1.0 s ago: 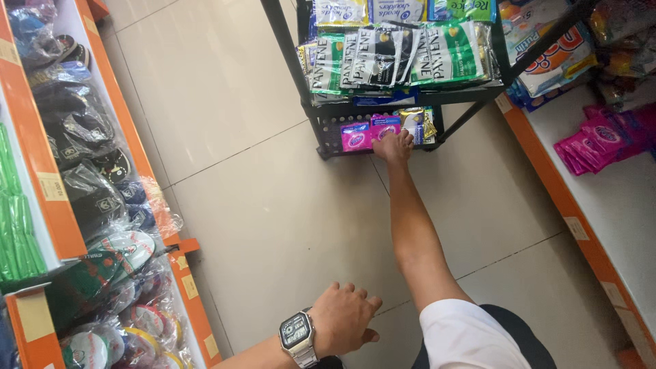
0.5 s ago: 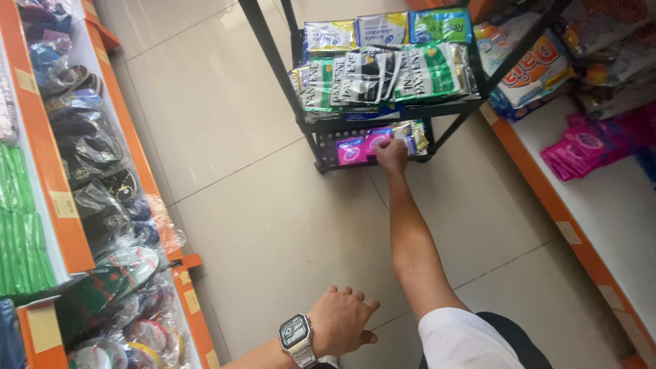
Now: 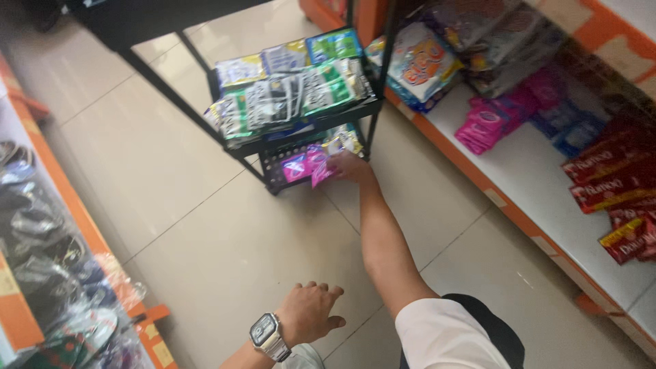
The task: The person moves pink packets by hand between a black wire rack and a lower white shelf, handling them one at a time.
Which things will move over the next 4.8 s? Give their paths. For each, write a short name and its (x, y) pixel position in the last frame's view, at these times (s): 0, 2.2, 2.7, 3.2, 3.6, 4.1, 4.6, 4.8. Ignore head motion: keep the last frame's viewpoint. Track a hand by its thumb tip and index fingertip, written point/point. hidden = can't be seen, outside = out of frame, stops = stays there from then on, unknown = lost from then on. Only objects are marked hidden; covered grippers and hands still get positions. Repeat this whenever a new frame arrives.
pink sachet packet: (319, 164) (481, 119) (480, 109) (486, 118) stops
right hand: (327, 179)/(332, 174) (508, 114)/(512, 114) (500, 98)/(501, 96) (432, 116)/(431, 115) (382, 136)/(385, 139) (338, 161)/(341, 159) (303, 162)/(302, 160) (290, 169)/(292, 165)

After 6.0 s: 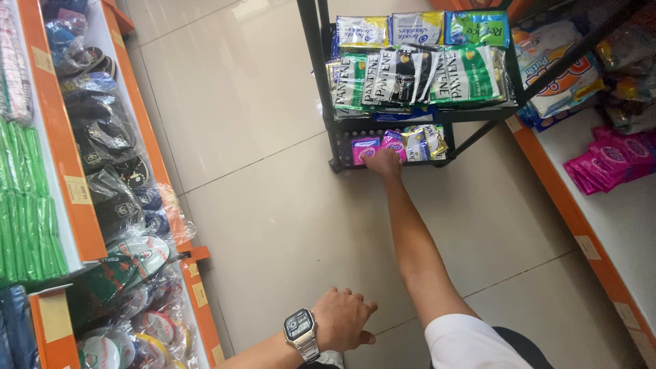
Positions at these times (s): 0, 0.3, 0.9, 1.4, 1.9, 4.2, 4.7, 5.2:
pink sachet packet: (365, 151) (363, 149) (375, 150) (391, 161) (448, 167) (607, 150) (616, 144) (614, 153)
left hand: (375, 341)/(366, 315) (371, 332)/(364, 303) (370, 315)/(366, 292) (365, 303)/(374, 274) (404, 287)/(405, 274) unknown
right hand: (361, 153)/(381, 153) (370, 153)/(373, 150) (387, 149)/(384, 145) (399, 154)/(397, 162) (468, 161)/(465, 165) outside outside (536, 123)/(538, 126)

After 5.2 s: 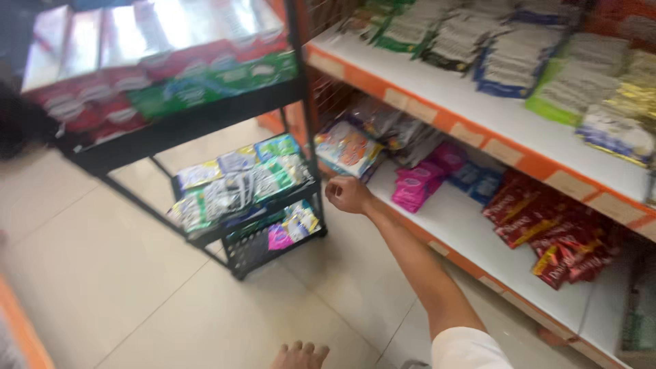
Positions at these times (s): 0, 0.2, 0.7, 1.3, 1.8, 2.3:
pink sachet packet: (279, 237) (279, 237) (279, 237) (279, 237) (267, 248) (266, 248)
left hand: outside/(324, 355) outside/(320, 361) outside outside outside outside
right hand: (328, 192)/(330, 193) (319, 202)/(317, 203) (274, 235)/(281, 236) (253, 269)/(265, 245) (257, 252)/(270, 236) (260, 251)/(273, 240)

